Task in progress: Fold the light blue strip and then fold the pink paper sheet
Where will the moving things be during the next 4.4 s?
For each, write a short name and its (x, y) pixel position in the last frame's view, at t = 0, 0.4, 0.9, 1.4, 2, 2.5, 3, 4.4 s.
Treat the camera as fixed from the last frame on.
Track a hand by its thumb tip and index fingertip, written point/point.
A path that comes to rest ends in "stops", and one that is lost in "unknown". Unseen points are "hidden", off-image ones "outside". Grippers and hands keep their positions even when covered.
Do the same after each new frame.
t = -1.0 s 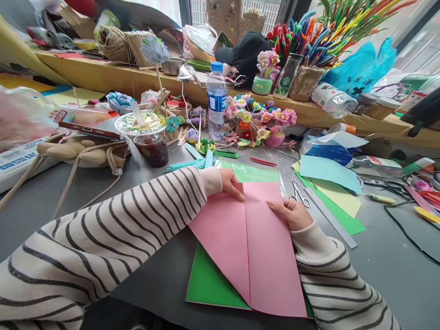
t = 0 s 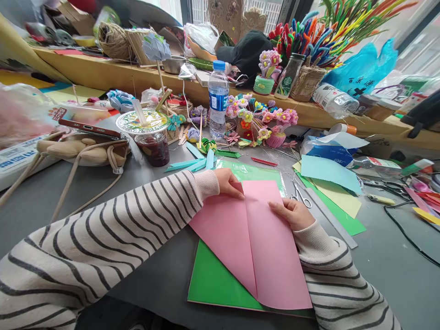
pink paper sheet: (246, 229) (248, 229) (247, 223) (273, 202) (261, 179) (254, 182) (250, 182) (249, 183)
left hand: (245, 199)/(241, 198) (246, 198)/(243, 197) (236, 185)/(232, 162) (242, 213)/(244, 205) (254, 184)/(247, 167) (247, 186)/(241, 176) (246, 187)/(242, 178) (246, 189)/(242, 180)
right hand: (269, 202)/(266, 206) (269, 202)/(266, 205) (269, 204)/(266, 203) (297, 198)/(293, 196) (297, 190)/(296, 186) (292, 187)/(287, 187) (288, 188)/(284, 190) (282, 190)/(275, 191)

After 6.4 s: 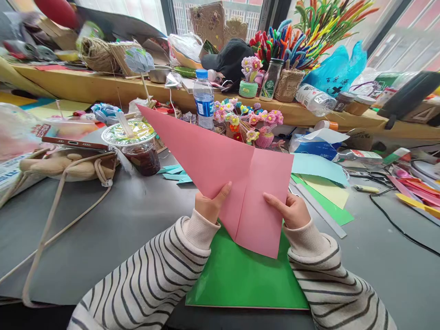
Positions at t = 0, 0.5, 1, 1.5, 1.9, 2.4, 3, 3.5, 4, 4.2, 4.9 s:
pink paper sheet: (237, 183) (237, 183) (239, 183) (275, 209) (284, 241) (248, 261) (236, 247) stops
left hand: (232, 187)/(223, 181) (233, 188)/(229, 182) (242, 195)/(237, 187) (231, 189)/(225, 160) (322, 204)/(310, 194) (283, 207)/(282, 208) (266, 194)/(262, 198) (266, 194)/(266, 196) (260, 193)/(263, 198) (258, 194)/(259, 199) (258, 192)/(256, 195)
right hand: (266, 196)/(265, 193) (264, 200)/(261, 196) (285, 194)/(288, 171) (307, 193)/(311, 191) (341, 205)/(343, 204) (293, 186)/(276, 180) (272, 185)/(266, 189) (269, 183)/(266, 190) (274, 183)/(267, 190) (271, 186)/(266, 194) (269, 191)/(267, 198)

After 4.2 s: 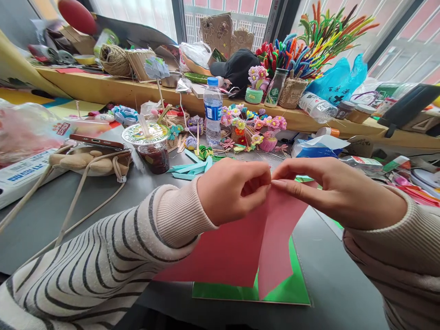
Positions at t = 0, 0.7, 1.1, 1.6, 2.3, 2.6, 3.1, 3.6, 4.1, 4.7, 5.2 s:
pink paper sheet: (247, 238) (246, 239) (246, 240) (245, 238) (245, 238) (244, 238) (245, 241) (243, 240) (244, 242) (237, 250) (237, 253)
left hand: (265, 190)/(267, 196) (265, 189)/(263, 192) (269, 192)/(265, 199) (265, 190)/(264, 197) (262, 190)/(261, 197) (265, 189)/(261, 195) (264, 191)/(263, 197) (261, 192)/(260, 196) (261, 190)/(262, 194) (250, 189)/(244, 189) (244, 198)/(238, 200)
right hand: (278, 183)/(273, 191) (275, 188)/(273, 195) (274, 187)/(274, 197) (272, 185)/(272, 195) (269, 185)/(267, 193) (268, 185)/(267, 194) (272, 188)/(268, 195) (269, 190)/(267, 198) (270, 189)/(265, 199) (273, 194)/(269, 197) (261, 199)/(258, 201)

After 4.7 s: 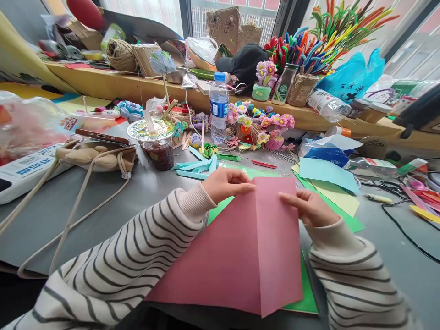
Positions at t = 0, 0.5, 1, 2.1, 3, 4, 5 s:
left hand: (257, 189)/(251, 189) (250, 198)/(243, 199) (249, 199)/(243, 204) (252, 196)/(248, 201) (251, 197)/(247, 200) (254, 201)/(244, 207) (255, 200)/(244, 207)
right hand: (281, 194)/(276, 197) (267, 199)/(264, 201) (267, 198)/(266, 201) (268, 197)/(266, 204) (267, 200)/(267, 207) (268, 199)/(266, 206) (267, 198)/(270, 208)

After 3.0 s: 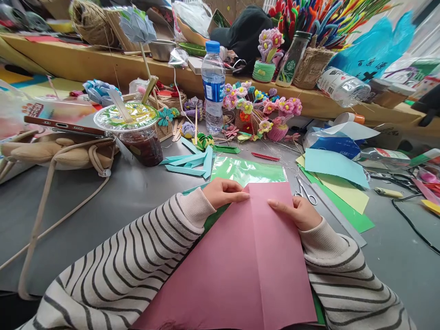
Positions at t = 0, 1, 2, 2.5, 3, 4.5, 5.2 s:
pink paper sheet: (241, 263) (243, 264) (243, 264) (243, 261) (244, 261) (242, 246) (243, 244)
left hand: (252, 198)/(246, 201) (255, 203)/(242, 208) (256, 202)/(243, 208) (253, 207)/(246, 207) (253, 205)/(242, 207) (247, 213)/(242, 208) (249, 211)/(240, 208)

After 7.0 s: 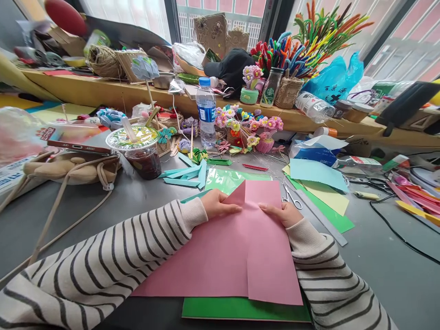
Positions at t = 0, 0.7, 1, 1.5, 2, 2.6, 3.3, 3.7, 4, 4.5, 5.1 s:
pink paper sheet: (237, 249) (237, 248) (237, 247) (238, 246) (237, 244) (237, 240) (237, 234) (237, 229) (235, 227) stops
left hand: (242, 210)/(234, 217) (244, 209)/(236, 213) (243, 213)/(238, 212) (245, 209)/(238, 212) (238, 217)/(231, 215) (239, 216)/(230, 217) (237, 213)/(230, 214) (229, 217)/(221, 218) (224, 218)/(215, 220) (226, 215)/(216, 219) (228, 212)/(220, 216)

